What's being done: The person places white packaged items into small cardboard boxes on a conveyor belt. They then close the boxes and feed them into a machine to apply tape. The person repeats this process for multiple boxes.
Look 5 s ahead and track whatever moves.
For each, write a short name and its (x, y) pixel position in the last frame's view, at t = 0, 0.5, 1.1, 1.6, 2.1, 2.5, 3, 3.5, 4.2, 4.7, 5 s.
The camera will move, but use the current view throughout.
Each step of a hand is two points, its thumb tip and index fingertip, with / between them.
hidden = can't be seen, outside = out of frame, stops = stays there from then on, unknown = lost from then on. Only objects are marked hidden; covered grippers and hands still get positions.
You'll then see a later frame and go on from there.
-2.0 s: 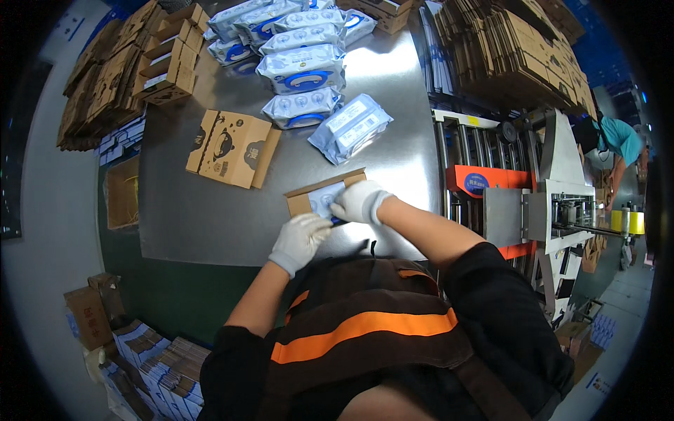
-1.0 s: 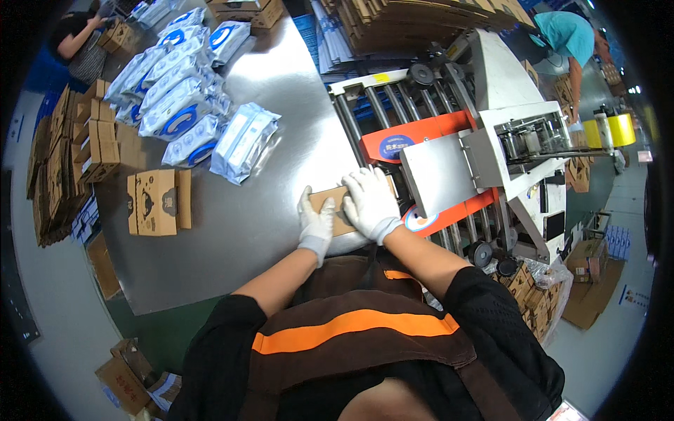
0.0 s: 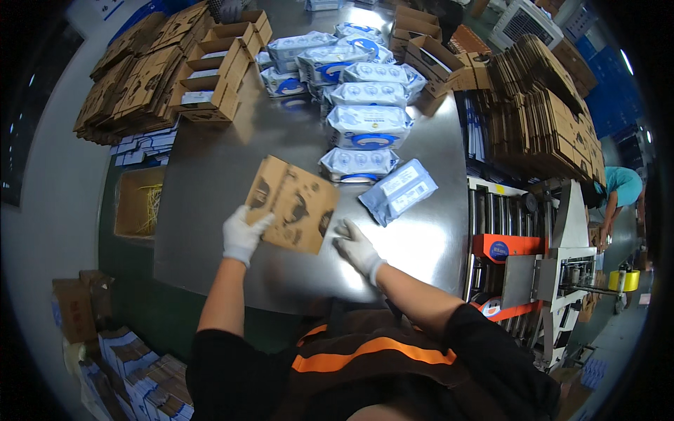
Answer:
small brown cardboard box: (292, 205) (320, 247) (310, 250) (426, 276) (471, 278) hidden hidden hidden hidden hidden hidden
small brown cardboard box: hidden hidden hidden hidden (578, 142) (575, 136) (614, 212) (450, 274) (427, 304) (419, 299) (415, 290)
left hand: (271, 219)/(261, 213) (310, 281)/(293, 263) (300, 246)/(281, 230) (409, 273)/(384, 253) (477, 269)/(461, 255) (547, 145)/(539, 116) (564, 202)/(564, 185) (381, 255)/(385, 251) (367, 304)/(361, 298) (397, 305)/(389, 295) (390, 271)/(391, 250)
right hand: (340, 244)/(342, 226) (382, 226)/(382, 227) (297, 235)/(299, 217) (422, 288)/(432, 261) (528, 223)/(531, 213) (581, 164)/(579, 164) (606, 200)/(607, 199) (465, 242)/(466, 226) (438, 292)/(453, 248) (416, 296)/(419, 274) (414, 246)/(404, 254)

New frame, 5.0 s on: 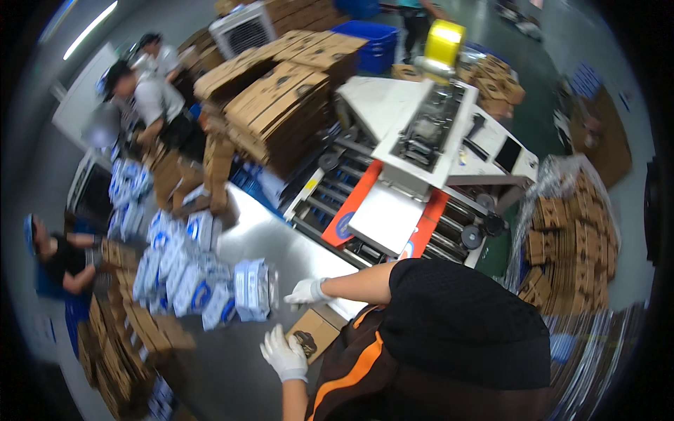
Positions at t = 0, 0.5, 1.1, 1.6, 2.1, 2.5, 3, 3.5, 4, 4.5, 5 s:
small brown cardboard box: (314, 333) (263, 353) (268, 358) (297, 339) (307, 331) (295, 332) (305, 312) (293, 310) (346, 269) (350, 263) hidden
white and blue wipes pack: (252, 289) (252, 289) (259, 289) (277, 320) (317, 326) (313, 325) (318, 307) (302, 304) hidden hidden hidden
left hand: (289, 339)/(276, 329) (271, 372)/(275, 360) (259, 362)/(248, 351) (294, 348)/(277, 335) (300, 340)/(290, 329) (301, 346)/(282, 340) (320, 332)/(295, 319) (308, 310)/(284, 311) (347, 277)/(329, 277) (304, 333)/(308, 329) (215, 401)/(207, 402)
right hand: (288, 309)/(298, 315) (287, 357)/(274, 356) (278, 294)/(247, 288) (295, 320)/(259, 304) (322, 327)/(313, 316) (314, 295)/(322, 290) (307, 301)/(321, 310) (300, 304)/(290, 282) (367, 278)/(350, 261) (316, 318)/(303, 314) (150, 332)/(147, 326)

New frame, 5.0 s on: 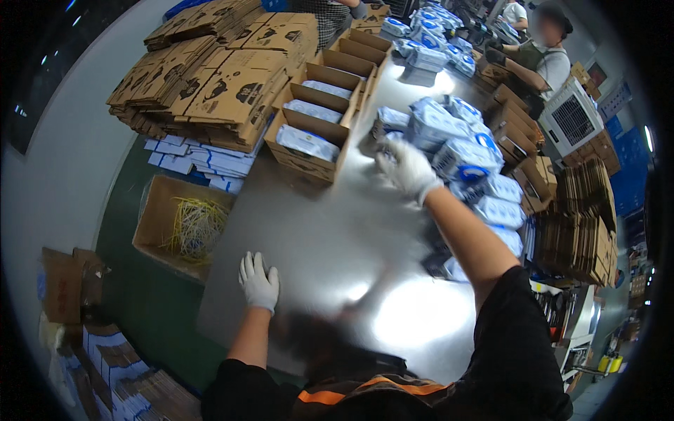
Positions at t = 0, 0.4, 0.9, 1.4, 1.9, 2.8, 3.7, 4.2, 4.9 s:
small brown cardboard box: (345, 67) (347, 64) (339, 152) (432, 344) (489, 353) (501, 368) (494, 369) (494, 362) hidden
small brown cardboard box: (330, 88) (330, 87) (313, 186) (397, 348) (479, 352) (489, 353) stops
small brown cardboard box: (318, 113) (318, 113) (300, 224) (357, 351) (437, 332) (473, 357) stops
small brown cardboard box: (307, 146) (307, 146) (288, 266) (326, 373) (419, 351) (433, 359) stops
small brown cardboard box: hidden hidden hidden hidden hidden hidden (567, 335) (567, 335) (552, 325)
left hand: (273, 271)/(259, 256) (278, 277)/(262, 259) (254, 267)/(267, 265) (300, 333)/(308, 325) (395, 283)/(386, 279) (488, 391)/(486, 371) (485, 369)/(483, 348) (486, 360)/(477, 351) (522, 326)/(520, 319)
right hand: (382, 161)/(381, 147) (336, 72)/(348, 61) (328, 175)/(332, 178) (406, 359)/(410, 352) (472, 366)/(475, 351) (515, 366)/(515, 364) (502, 376)/(520, 360) (499, 372)/(504, 359) (497, 401)/(496, 396)

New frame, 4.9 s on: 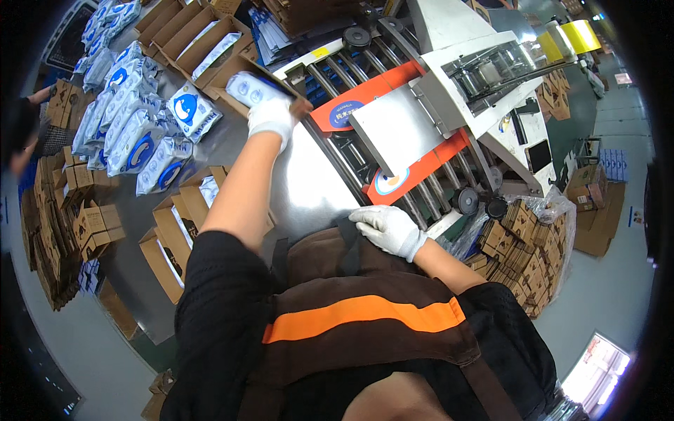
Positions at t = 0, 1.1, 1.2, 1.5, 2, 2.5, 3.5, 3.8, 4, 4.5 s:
small brown cardboard box: (211, 195) (211, 195) (211, 195) (211, 195) (211, 195) (211, 195) (262, 187) (273, 193) (272, 188) (274, 183)
small brown cardboard box: (256, 95) (289, 180) (289, 181) (300, 198) (289, 204) (301, 198) (342, 155) hidden hidden hidden
left hand: (290, 119)/(285, 113) (276, 212)/(278, 208) (276, 209)/(278, 205) (294, 232)/(293, 228) (311, 232)/(301, 218) (300, 217)/(282, 186) (273, 222)/(276, 203) (262, 226)/(227, 202) (267, 222)/(248, 201) (267, 185)/(229, 181)
right hand: (361, 226)/(355, 218) (339, 176)/(317, 187) (339, 171)/(312, 183) (354, 165)/(354, 164) (313, 210)/(326, 201) (315, 210)/(297, 193) (338, 238)/(335, 230) (333, 204)/(335, 184) (317, 202)/(322, 169) (272, 182)/(262, 155)

